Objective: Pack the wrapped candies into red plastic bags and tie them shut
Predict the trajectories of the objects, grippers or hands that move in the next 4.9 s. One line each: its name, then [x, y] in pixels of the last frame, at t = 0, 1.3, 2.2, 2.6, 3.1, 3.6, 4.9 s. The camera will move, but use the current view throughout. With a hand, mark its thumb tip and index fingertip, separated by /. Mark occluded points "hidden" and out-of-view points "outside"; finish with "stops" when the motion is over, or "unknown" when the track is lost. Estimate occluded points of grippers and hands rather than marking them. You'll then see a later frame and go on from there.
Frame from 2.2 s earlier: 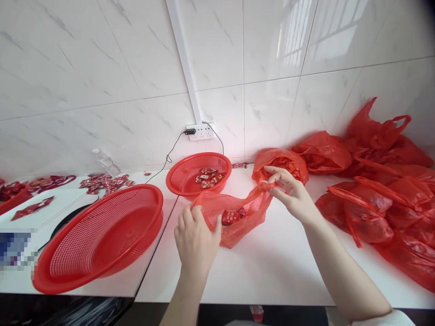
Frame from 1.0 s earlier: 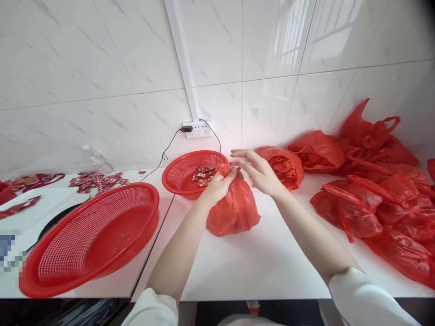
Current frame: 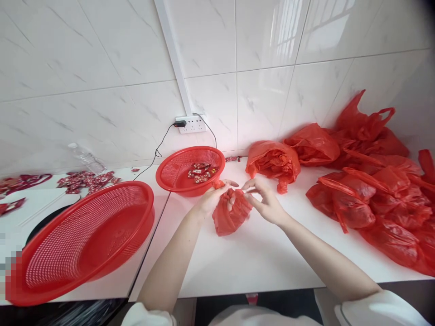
red plastic bag: [231, 213] [237, 215] [245, 214] [246, 215] [244, 212] [244, 212] [243, 218]
left hand: [231, 183]/[240, 186] [220, 191]/[232, 187] [219, 204]/[224, 193] [238, 226]/[231, 196] [235, 219]/[233, 218] [237, 223]/[226, 216] [236, 216]/[241, 211]
right hand: [243, 199]/[240, 192] [241, 196]/[239, 195] [274, 177]/[271, 174] [261, 201]/[265, 201] [248, 214]/[250, 202] [257, 206]/[256, 205] [249, 213]/[249, 216]

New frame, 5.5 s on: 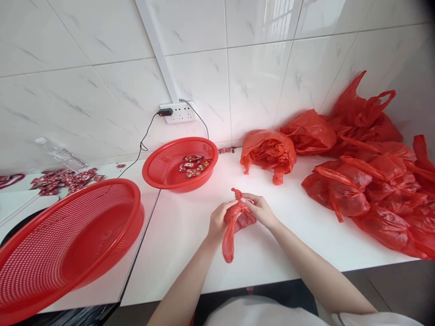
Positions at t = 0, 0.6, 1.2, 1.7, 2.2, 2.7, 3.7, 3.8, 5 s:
red plastic bag: [239, 216] [244, 214] [242, 224] [248, 220] [428, 149] [419, 179] [425, 182] stops
red plastic bag: hidden hidden hidden hidden hidden hidden [234, 170] [237, 166] [233, 197]
red bag stuffed with spare bags: [268, 151] [268, 151] [268, 151] [268, 151] [268, 151] [268, 151] [263, 164] [265, 165] [272, 155]
left hand: [236, 213]/[237, 203] [221, 202]/[229, 197] [228, 206]/[231, 212] [234, 204]/[231, 214] [229, 201]/[228, 200] [232, 204]/[233, 206] [240, 183]/[243, 186] [233, 177]/[235, 180] [188, 206]/[196, 200]
right hand: [244, 197]/[237, 200] [276, 181]/[275, 180] [235, 216]/[235, 211] [239, 211]/[238, 215] outside/[433, 151] [424, 154]/outside [247, 214]/[237, 205] [245, 213]/[237, 208] [259, 181]/[260, 186]

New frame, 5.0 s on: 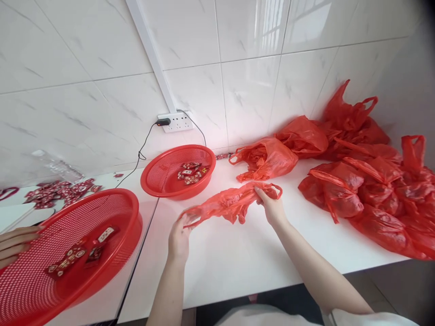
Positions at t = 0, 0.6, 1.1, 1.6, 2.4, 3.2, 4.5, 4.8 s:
red plastic bag: [231, 203] [228, 214] [232, 214] [228, 223] [225, 212] stops
small round red colander basket: [179, 171] [179, 171] [179, 171] [179, 171] [179, 171] [179, 171] [201, 160] [186, 159]
left hand: [187, 214]/[195, 208] [234, 225]/[228, 206] [220, 216]/[214, 216] [217, 233]/[220, 223] [216, 226]/[218, 199] [192, 186]/[200, 188] [211, 200]/[210, 194] [203, 198]/[205, 194]

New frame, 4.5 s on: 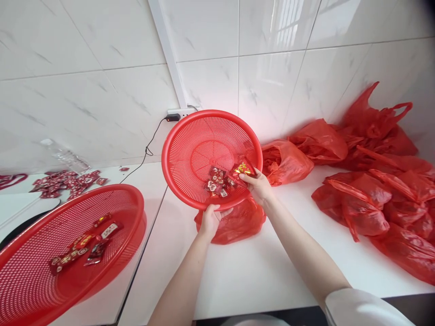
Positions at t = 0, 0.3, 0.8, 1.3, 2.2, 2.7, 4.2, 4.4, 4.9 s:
small round red colander basket: [212, 160] [197, 158] [189, 157] [188, 156] [188, 157] [189, 157] [184, 157] [192, 154] [219, 156]
large red and gold candy packet: [243, 169] [243, 170] [247, 168] [251, 169] [245, 173] [249, 173] [228, 212] stops
left hand: [220, 204]/[219, 197] [211, 201]/[214, 196] [207, 200]/[210, 195] [206, 199]/[208, 194] [206, 199]/[208, 194] [207, 199]/[209, 193] [205, 198]/[209, 194] [211, 201]/[214, 194] [222, 206]/[223, 195]
right hand: [240, 175]/[242, 167] [242, 175]/[240, 169] [245, 170]/[239, 173] [247, 171]/[246, 180] [237, 186]/[237, 173] [238, 182]/[241, 178] [238, 194]/[239, 193] [239, 183]/[236, 183] [239, 187]/[234, 181]

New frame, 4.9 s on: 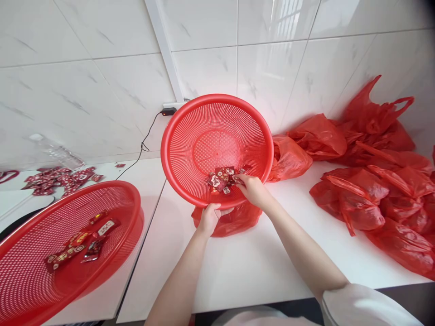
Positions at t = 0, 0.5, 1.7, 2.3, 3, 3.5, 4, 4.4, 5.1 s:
small round red colander basket: [217, 152] [190, 149] [233, 153] [180, 147] [216, 150] [193, 148] [218, 149] [216, 151] [195, 149]
small red wrapped candy: hidden hidden [231, 185] [233, 201] [233, 211] [233, 211] hidden hidden hidden
small red wrapped candy: hidden hidden hidden hidden [232, 189] [236, 198] hidden hidden hidden
small red wrapped candy: hidden hidden hidden hidden [222, 190] [222, 190] [224, 191] [233, 194] [236, 201]
left hand: [220, 202]/[221, 191] [208, 197]/[211, 190] [230, 208]/[232, 194] [204, 196]/[206, 190] [219, 202]/[221, 193] [209, 198]/[211, 190] [222, 204]/[225, 194] [220, 202]/[222, 191] [210, 198]/[214, 192]
right hand: [238, 183]/[232, 177] [237, 188]/[240, 184] [232, 186]/[226, 179] [237, 196]/[235, 194] [235, 193]/[230, 186] [241, 190]/[236, 191] [226, 196]/[221, 186] [232, 203]/[221, 193] [237, 192]/[229, 190]

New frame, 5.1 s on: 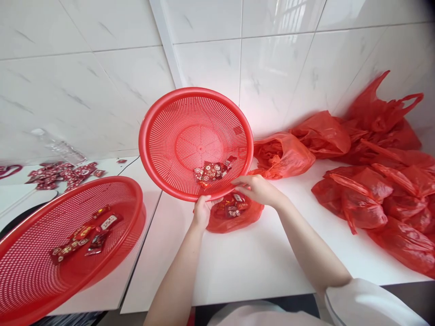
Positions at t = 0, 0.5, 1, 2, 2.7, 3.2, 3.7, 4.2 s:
small round red colander basket: [196, 145] [231, 144] [199, 142] [238, 148] [216, 142] [176, 139] [212, 139] [224, 146]
small red and orange candy: [204, 186] [222, 186] [232, 195] hidden hidden hidden hidden hidden
small red wrapped candy: hidden hidden hidden [229, 182] [223, 192] [229, 191] hidden hidden
small red wrapped candy: hidden hidden hidden hidden [230, 174] [230, 174] [232, 174] [229, 187]
left hand: [211, 194]/[215, 189] [227, 204]/[230, 194] [213, 196]/[217, 190] [228, 205]/[230, 198] [219, 199]/[223, 189] [201, 192]/[204, 188] [220, 199]/[222, 193] [225, 200]/[226, 191]
right hand: [239, 188]/[231, 186] [223, 200]/[217, 184] [237, 190]/[229, 189] [231, 192]/[227, 177] [227, 196]/[219, 189] [233, 191]/[227, 190] [235, 181]/[232, 172] [231, 190]/[225, 184]

